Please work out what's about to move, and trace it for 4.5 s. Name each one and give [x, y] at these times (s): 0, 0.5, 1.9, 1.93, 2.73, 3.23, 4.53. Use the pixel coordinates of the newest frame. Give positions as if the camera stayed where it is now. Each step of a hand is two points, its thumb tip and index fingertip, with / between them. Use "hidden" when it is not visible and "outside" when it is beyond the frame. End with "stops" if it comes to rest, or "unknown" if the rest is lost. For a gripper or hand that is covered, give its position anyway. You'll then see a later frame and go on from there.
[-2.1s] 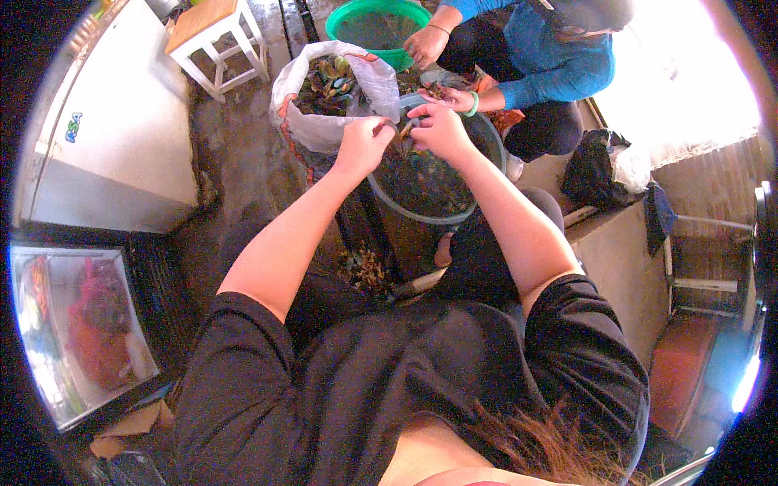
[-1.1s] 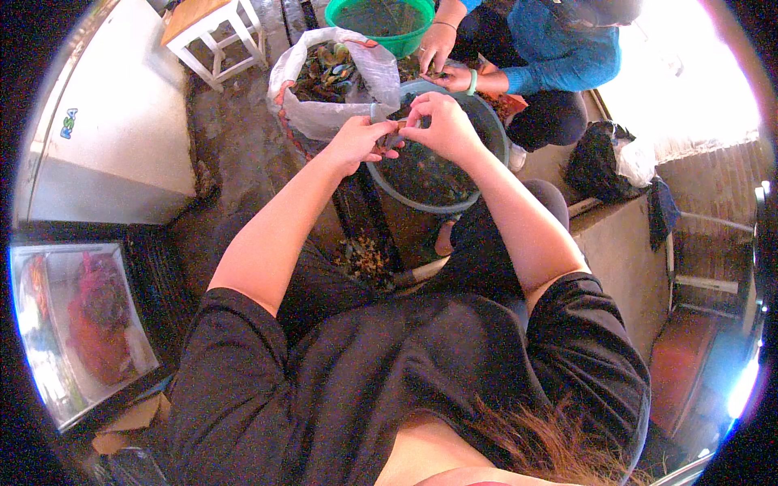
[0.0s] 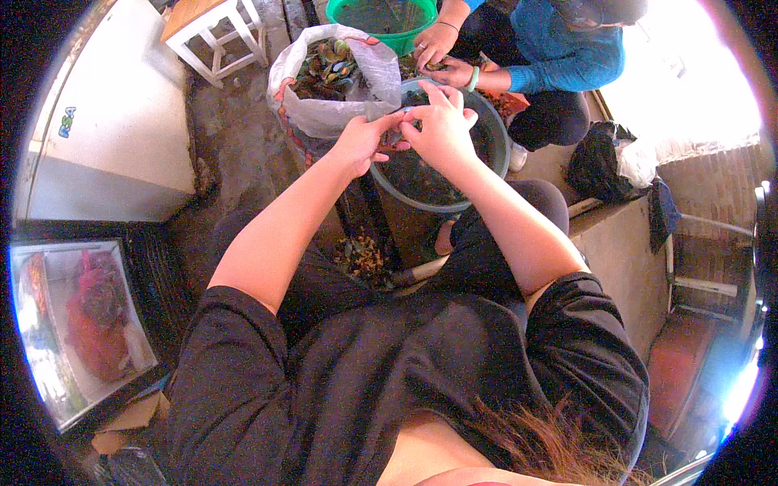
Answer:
green mussel: [391, 130] [382, 110] [373, 108] [374, 108] [368, 107] [335, 84] hidden
left hand: [394, 117]/[402, 122] [394, 110]/[398, 114] [372, 93]/[383, 103] [370, 93]/[383, 103] [361, 86]/[378, 101] [329, 79]/[336, 79] [370, 112]/[373, 116]
right hand: [408, 128]/[410, 124] [404, 121]/[408, 116] [406, 120]/[406, 123] [407, 121]/[408, 124] [385, 215]/[369, 214] [390, 213]/[380, 189] [439, 175]/[439, 175]

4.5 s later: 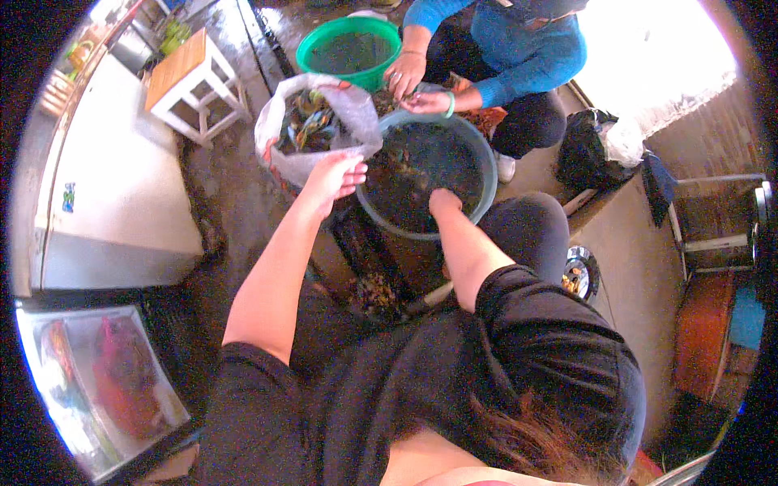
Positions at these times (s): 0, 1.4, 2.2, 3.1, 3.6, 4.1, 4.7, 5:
green mussel: hidden [375, 161] [376, 175] [370, 181] [365, 160] stops
left hand: [357, 157]/[361, 160] [375, 176]/[378, 156] [374, 181]/[383, 174] [361, 177]/[371, 172] [358, 156]/[365, 153] [353, 151]/[359, 147] [368, 160]/[369, 155] [360, 155]/[365, 152]
right hand: [436, 202]/[436, 201] [398, 149]/[397, 144] [382, 165]/[385, 158] [378, 184]/[378, 174] [375, 171]/[373, 166] [371, 160]/[377, 151] [374, 158]/[376, 153] [378, 149]/[378, 146]

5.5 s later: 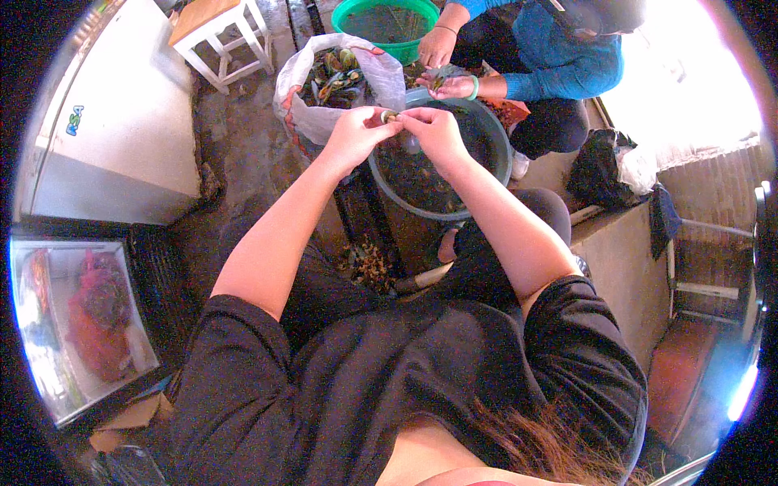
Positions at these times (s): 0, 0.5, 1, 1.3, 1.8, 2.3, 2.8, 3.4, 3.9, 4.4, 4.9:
green mussel: [389, 119] [391, 126] [390, 126] [378, 114] [386, 141] [326, 100] hidden hidden hidden hidden hidden
left hand: [397, 126]/[393, 123] [390, 125]/[389, 118] [384, 125]/[382, 119] [366, 110]/[373, 108] [385, 125]/[393, 141] [338, 95]/[326, 96] [384, 131]/[384, 135] [376, 132]/[376, 139] [377, 137]/[376, 141] [414, 125]/[415, 138] [402, 145]/[408, 142]
right hand: [401, 118]/[399, 120] [407, 115]/[400, 121] [428, 105]/[422, 107] [377, 219]/[376, 211] [396, 151]/[402, 137] [414, 148]/[422, 137] [440, 195]/[441, 184] [417, 184]/[418, 178] [427, 161]/[429, 159] [414, 140]/[419, 131] [417, 130]/[420, 125]

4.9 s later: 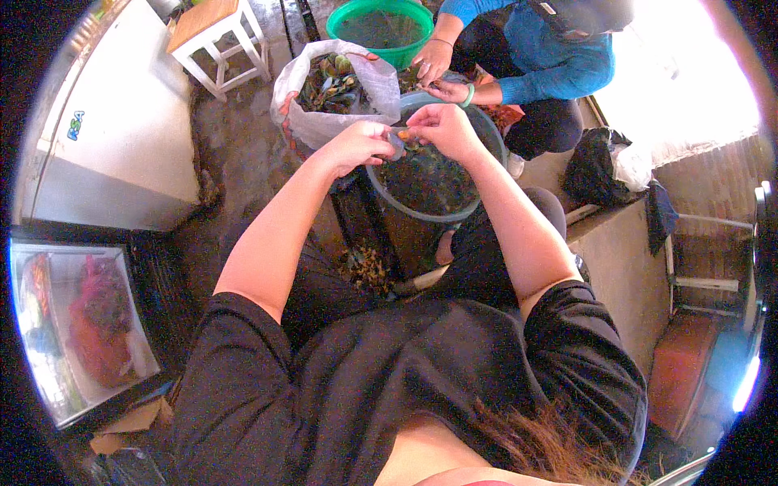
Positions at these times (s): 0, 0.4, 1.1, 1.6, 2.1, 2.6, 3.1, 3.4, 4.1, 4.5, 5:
green mussel: [400, 137] [391, 133] [397, 133] [390, 131] [386, 134] [383, 134] [376, 133] [379, 134] hidden hidden hidden
left hand: [395, 148]/[401, 145] [399, 151]/[398, 138] [395, 134]/[402, 137] [393, 138]/[398, 135] [394, 139]/[387, 129] [385, 138]/[379, 132] [374, 130]/[378, 129] [383, 143]/[382, 144] [397, 148]/[396, 147] [391, 172]/[381, 160] [373, 167]/[364, 157]
right hand: [409, 132]/[412, 127] [397, 134]/[411, 135] [405, 131]/[407, 131] [403, 133]/[407, 128] [397, 137]/[403, 134] [396, 140]/[404, 138] [383, 230]/[384, 223] [383, 238]/[381, 232] [447, 154]/[448, 152] [440, 203]/[445, 199] [429, 173]/[433, 169]

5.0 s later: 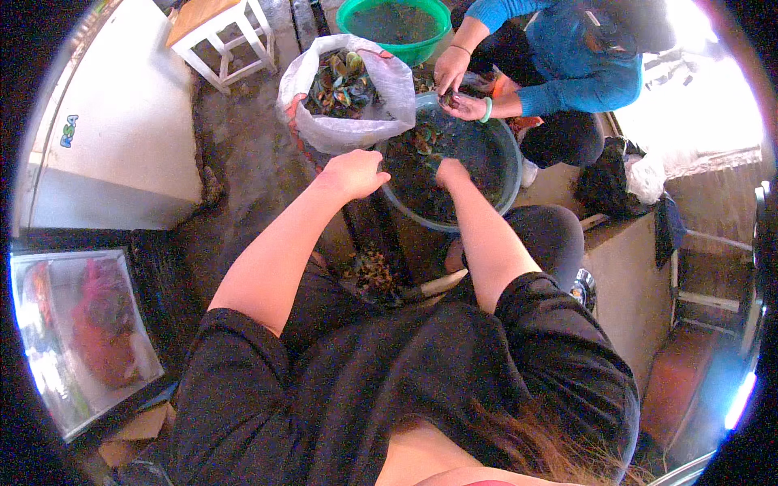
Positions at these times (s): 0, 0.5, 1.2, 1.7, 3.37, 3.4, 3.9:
green mussel: hidden [425, 152] [420, 144] [406, 168] hidden hidden hidden
left hand: [385, 177]/[375, 164] [423, 146]/[429, 158] [410, 158]/[423, 143] [398, 174]/[407, 156] [382, 198]/[375, 186] [382, 197]/[375, 185] [427, 179]/[417, 155]
right hand: [441, 179]/[445, 174] [432, 164]/[441, 161] [447, 142]/[443, 134] [450, 157]/[452, 149] [429, 160]/[427, 155] [430, 158]/[429, 153] [423, 145]/[424, 151]

